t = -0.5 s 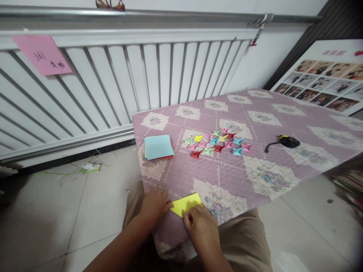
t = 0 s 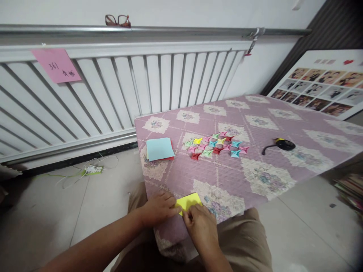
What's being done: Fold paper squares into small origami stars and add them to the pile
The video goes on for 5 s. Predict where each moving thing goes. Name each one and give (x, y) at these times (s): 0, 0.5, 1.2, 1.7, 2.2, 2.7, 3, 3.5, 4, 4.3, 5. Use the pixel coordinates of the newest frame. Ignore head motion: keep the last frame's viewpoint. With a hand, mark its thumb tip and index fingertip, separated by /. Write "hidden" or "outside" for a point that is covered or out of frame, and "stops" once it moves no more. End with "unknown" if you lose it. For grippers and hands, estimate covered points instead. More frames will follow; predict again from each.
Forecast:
left hand: (175, 212)/(178, 210) (173, 216)/(181, 212) (163, 214)/(170, 209) (161, 209)/(166, 205) (173, 208)/(176, 205) (165, 191)/(169, 182) (183, 226)/(188, 210) (190, 229)/(193, 212) (177, 225)/(182, 209) (172, 213)/(179, 211) (174, 204)/(175, 203)
right hand: (187, 210)/(189, 216) (187, 224)/(182, 216) (190, 228)/(186, 221) (188, 222)/(189, 225) (187, 217)/(189, 220) (192, 205)/(194, 216) (192, 208)/(194, 217) (197, 214)/(191, 214) (192, 221)/(187, 216) (191, 220)/(188, 217) (194, 214)/(192, 218)

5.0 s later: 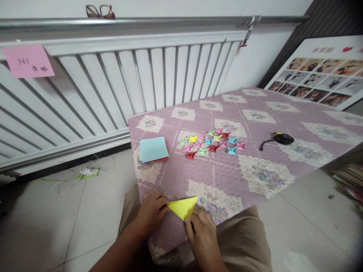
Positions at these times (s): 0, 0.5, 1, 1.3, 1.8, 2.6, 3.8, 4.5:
left hand: (168, 207)/(169, 206) (169, 202)/(167, 204) (170, 203)/(166, 203) (170, 203)/(165, 203) (170, 203)/(164, 201) (171, 213)/(171, 212) (161, 215)/(164, 211) (182, 234)/(186, 217)
right hand: (188, 218)/(187, 221) (188, 217)/(187, 222) (188, 217)/(188, 223) (189, 218)/(189, 223) (187, 218)/(181, 212) (182, 225)/(174, 213) (198, 235)/(184, 224) (198, 234)/(184, 220)

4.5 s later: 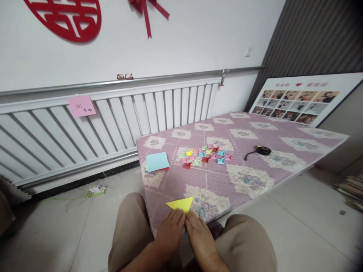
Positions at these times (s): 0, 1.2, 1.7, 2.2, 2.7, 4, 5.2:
yellow paper sheet: (181, 204) (182, 206) (184, 197) (189, 204) (188, 207) (185, 207) (184, 212)
left hand: (181, 226)/(184, 214) (173, 217)/(169, 199) (184, 201)/(185, 201) (185, 201)/(184, 202) (184, 200)/(183, 203) (180, 202)/(178, 196) (178, 211)/(179, 211)
right hand: (194, 226)/(183, 216) (189, 205)/(187, 201) (191, 198)/(194, 202) (193, 197)/(190, 200) (193, 200)/(189, 202) (186, 203)/(185, 205) (185, 210)/(184, 213)

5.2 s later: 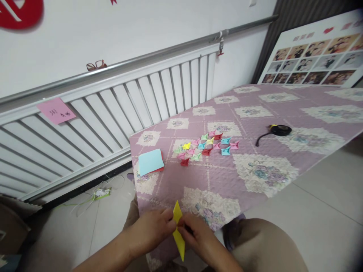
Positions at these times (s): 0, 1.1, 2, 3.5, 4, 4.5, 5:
yellow paper sheet: (179, 229) (171, 228) (180, 213) (182, 218) (181, 219) (182, 221) (184, 223)
left hand: (171, 227)/(173, 227) (166, 219)/(164, 225) (173, 222)/(173, 208) (183, 230)/(180, 235) stops
right hand: (180, 227)/(179, 231) (177, 229)/(174, 232) (179, 219)/(174, 217) (184, 215)/(183, 218) (185, 214)/(186, 220) (186, 212)/(190, 211) (187, 209)/(189, 217)

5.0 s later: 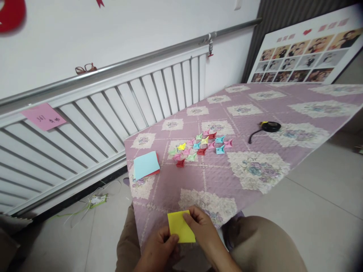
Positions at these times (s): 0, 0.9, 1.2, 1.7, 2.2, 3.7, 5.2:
yellow paper sheet: (180, 227) (176, 224) (169, 224) (167, 223) (171, 222) stops
right hand: (184, 212)/(186, 220) (182, 211)/(183, 215) (174, 209)/(176, 213) (169, 208)/(171, 212) (176, 206)/(175, 204) (177, 252)/(171, 236) (177, 259)/(167, 239)

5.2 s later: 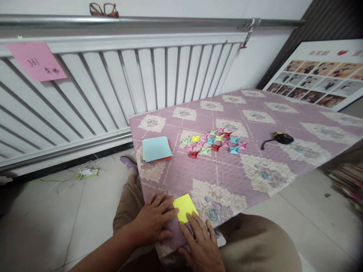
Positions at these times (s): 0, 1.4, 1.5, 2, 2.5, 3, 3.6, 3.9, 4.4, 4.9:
left hand: (168, 234)/(178, 211) (180, 238)/(186, 221) (180, 237)/(186, 220) (179, 237)/(185, 220) (179, 236)/(185, 219) (172, 226)/(180, 207) (178, 203)/(177, 204) (178, 204)/(178, 205) (176, 205)/(176, 207) (175, 207)/(175, 208)
right hand: (186, 241)/(179, 223) (192, 207)/(194, 192) (188, 204)/(190, 190) (187, 203)/(187, 192) (189, 199)/(189, 201) (188, 206)/(186, 204) (189, 208)/(188, 209) (192, 211)/(192, 214) (194, 214)/(194, 220) (193, 216)/(191, 216)

